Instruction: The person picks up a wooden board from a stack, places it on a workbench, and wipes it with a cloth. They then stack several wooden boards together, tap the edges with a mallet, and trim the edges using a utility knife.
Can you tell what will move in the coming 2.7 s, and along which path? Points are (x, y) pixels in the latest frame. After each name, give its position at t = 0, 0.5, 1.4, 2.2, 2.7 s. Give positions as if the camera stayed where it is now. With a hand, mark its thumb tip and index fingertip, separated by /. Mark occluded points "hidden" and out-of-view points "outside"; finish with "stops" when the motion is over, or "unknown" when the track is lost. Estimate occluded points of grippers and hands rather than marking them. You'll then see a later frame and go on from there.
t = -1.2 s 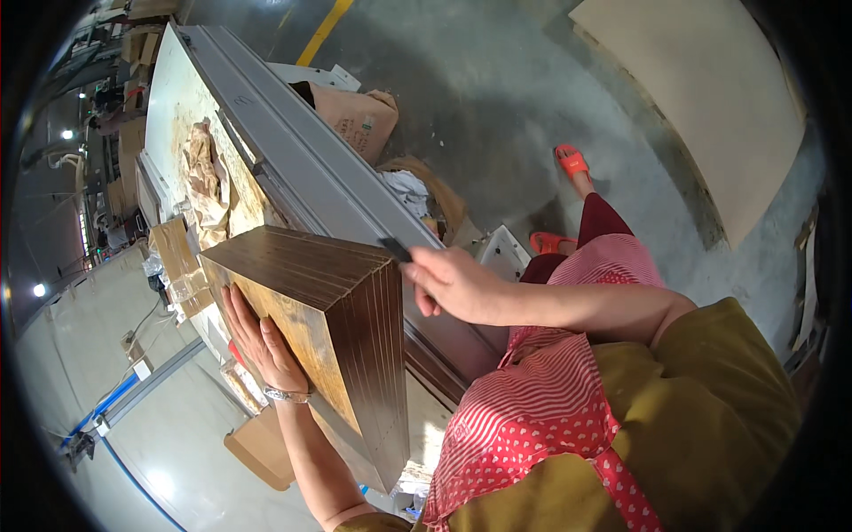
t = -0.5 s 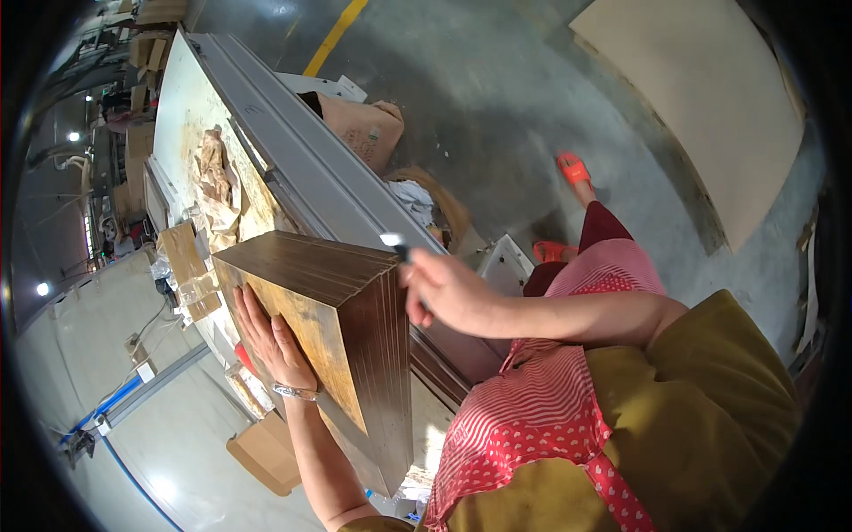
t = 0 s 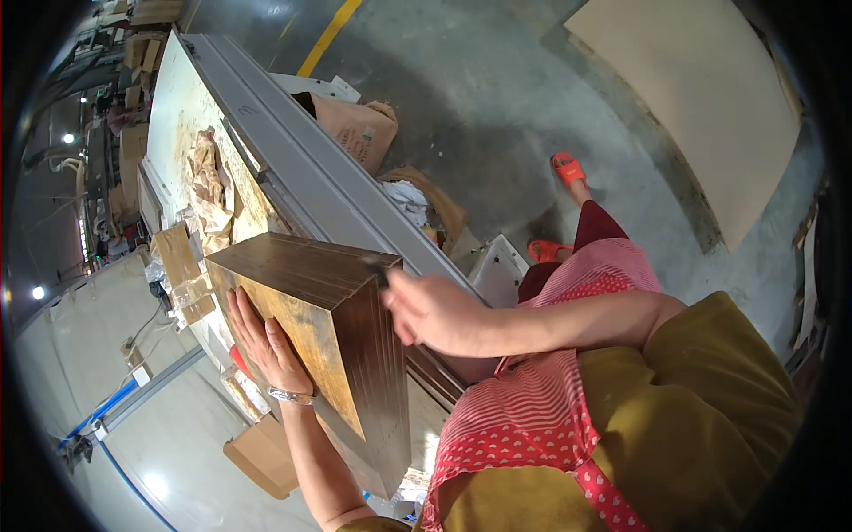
dark utility knife: (382, 277) (401, 265) (468, 260) (503, 247) (492, 255)
left hand: (265, 322)/(237, 291) (264, 319)/(237, 288) (346, 309)/(332, 276) (423, 348)/(412, 312) (382, 250)/(363, 244)
right hand: (395, 291)/(400, 301) (401, 281)/(407, 296) (463, 253)/(471, 275) (493, 240)/(497, 262) (482, 248)/(484, 268)

